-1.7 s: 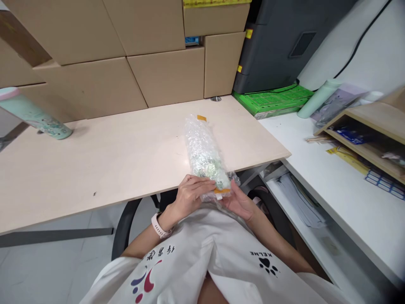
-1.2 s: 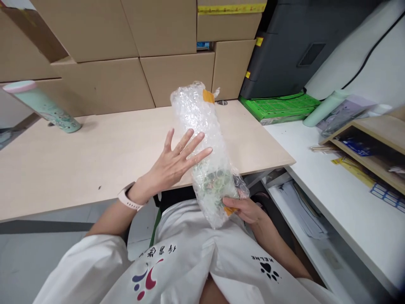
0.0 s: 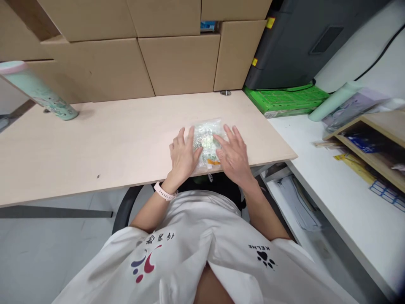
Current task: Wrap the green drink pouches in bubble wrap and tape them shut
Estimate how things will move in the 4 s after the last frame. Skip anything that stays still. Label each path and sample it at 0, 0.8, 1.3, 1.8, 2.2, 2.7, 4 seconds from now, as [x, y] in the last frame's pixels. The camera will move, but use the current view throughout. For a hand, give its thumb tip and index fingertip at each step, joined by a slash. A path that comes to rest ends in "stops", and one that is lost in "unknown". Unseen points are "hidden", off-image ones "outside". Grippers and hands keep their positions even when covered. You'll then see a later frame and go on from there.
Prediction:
green drink pouch: [208, 145] [207, 144] [191, 148] [190, 152] [193, 154] [167, 161] [186, 149]
bubble wrap sheet: [207, 145] [209, 146] [196, 125] [192, 134] [201, 136] [191, 143] [203, 143]
left hand: [203, 147]/[194, 128] [202, 156]/[200, 139] [199, 165]/[200, 146] [206, 184]/[215, 173] [196, 160]/[186, 140] [193, 168]/[184, 146] [172, 168]/[168, 157]
right hand: [217, 152]/[214, 137] [237, 148]/[226, 144] [188, 157]/[180, 147] [199, 155]/[190, 149] [207, 151]/[200, 148] [191, 160]/[187, 149] [186, 148]/[184, 137]

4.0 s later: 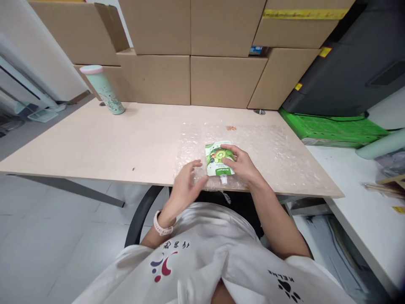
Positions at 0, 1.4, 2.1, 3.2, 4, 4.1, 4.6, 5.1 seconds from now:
green drink pouch: [219, 159] [193, 157] [221, 161] [253, 165] [255, 166] [256, 162] [263, 160] [264, 165]
bubble wrap sheet: [244, 157] [249, 158] [265, 155] [276, 153] [256, 151] [258, 149] [263, 150] [266, 151]
left hand: [207, 176]/[203, 163] [171, 158]/[164, 150] [232, 177]/[231, 163] [250, 167]/[245, 151] [264, 194]/[266, 163] [266, 194]/[281, 171] [282, 190]/[308, 174] [274, 198]/[297, 178]
right hand: [220, 158]/[218, 146] [193, 179]/[187, 166] [235, 175]/[230, 165] [267, 172]/[259, 164] [257, 176]/[248, 174] [260, 176]/[252, 176] [283, 186]/[272, 175] [297, 197]/[285, 190]

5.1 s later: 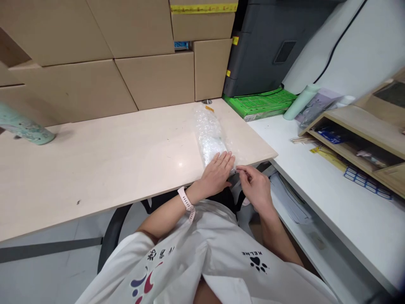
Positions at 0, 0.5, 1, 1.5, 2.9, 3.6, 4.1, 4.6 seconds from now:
green drink pouch: [215, 153] [213, 151] [214, 150] [215, 161] [194, 159] [175, 158] [175, 155] [173, 154]
bubble wrap sheet: [211, 140] [209, 139] [210, 138] [212, 147] [194, 162] [176, 161] [176, 161] [175, 157]
left hand: [230, 178]/[239, 156] [226, 170]/[232, 154] [227, 169]/[233, 156] [229, 179]/[241, 167] [187, 169]/[185, 147] [181, 162]/[181, 146] [166, 165]/[160, 150] [175, 175]/[158, 153]
right hand: [242, 172]/[234, 168] [236, 164]/[235, 160] [236, 171]/[229, 181] [239, 171]/[223, 177] [196, 168]/[200, 158] [179, 164]/[175, 147] [195, 154]/[190, 145] [190, 154]/[181, 150]

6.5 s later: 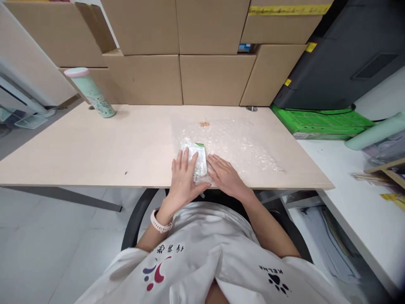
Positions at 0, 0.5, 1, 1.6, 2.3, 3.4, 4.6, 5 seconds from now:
green drink pouch: [195, 160] [216, 158] [195, 157] [190, 163] [194, 162] [222, 167] [243, 161] [246, 162]
bubble wrap sheet: [221, 152] [244, 154] [240, 155] [241, 155] [242, 156] [253, 153] [263, 151] [264, 150]
left hand: [208, 182]/[199, 153] [178, 164]/[169, 152] [170, 164]/[173, 160] [178, 168]/[175, 155] [188, 157]/[178, 146] [211, 168]/[201, 154] [255, 196]/[262, 162] [256, 193]/[260, 159]
right hand: [209, 170]/[203, 158] [220, 159]/[227, 162] [203, 151]/[202, 153] [198, 168]/[193, 164] [204, 171]/[195, 164] [239, 171]/[229, 165] [247, 178]/[243, 185] [268, 177]/[259, 168]

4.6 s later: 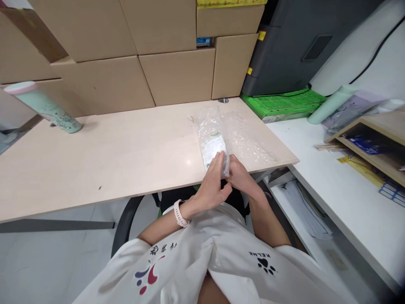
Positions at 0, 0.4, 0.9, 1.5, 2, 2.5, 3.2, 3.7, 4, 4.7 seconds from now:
green drink pouch: [214, 154] [217, 154] [217, 155] [216, 152] [224, 153] [225, 157] [223, 178] [228, 184] [228, 174] [205, 152]
bubble wrap sheet: [229, 141] [230, 140] [227, 140] [225, 139] [219, 145] [218, 144] [220, 164] [225, 170] [227, 173] [205, 155]
left hand: [229, 185]/[228, 151] [231, 182]/[227, 149] [221, 175]/[223, 161] [217, 167]/[210, 152] [243, 187]/[243, 159] [223, 176]/[245, 161] [209, 199]/[235, 187] [215, 160]/[228, 144] [208, 156]/[224, 136] [199, 154]/[192, 135]
right hand: [222, 169]/[219, 176] [236, 164]/[229, 157] [231, 173]/[223, 152] [221, 178]/[221, 157] [229, 164]/[221, 165] [240, 176]/[239, 185] [229, 185]/[226, 185] [233, 194]/[226, 185] [231, 188]/[227, 175] [200, 154]/[195, 140]

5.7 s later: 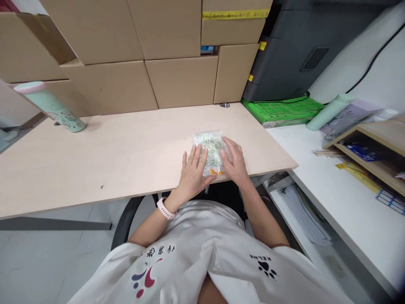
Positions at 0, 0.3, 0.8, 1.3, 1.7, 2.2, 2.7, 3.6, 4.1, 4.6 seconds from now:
green drink pouch: [210, 154] [208, 150] [182, 158] [193, 148] [176, 157] [182, 157] [183, 154] [174, 153] [149, 153] [170, 164]
bubble wrap sheet: [209, 155] [208, 152] [186, 142] [196, 142] [191, 145] [201, 147] [193, 149] [192, 150] [197, 149] [204, 149]
left hand: [214, 175]/[208, 148] [211, 165]/[191, 141] [176, 172]/[172, 163] [185, 159]/[178, 147] [151, 162]/[140, 151] [188, 179]/[176, 148] [127, 168]/[117, 163] [137, 177]/[138, 166] [133, 175]/[134, 164] [151, 174]/[153, 161]
right hand: [222, 151]/[221, 136] [228, 150]/[219, 143] [185, 164]/[175, 158] [195, 151]/[195, 138] [167, 177]/[159, 172] [187, 157]/[179, 152] [186, 148]/[188, 142] [176, 144]/[173, 131] [155, 146]/[154, 136] [172, 157]/[170, 156]

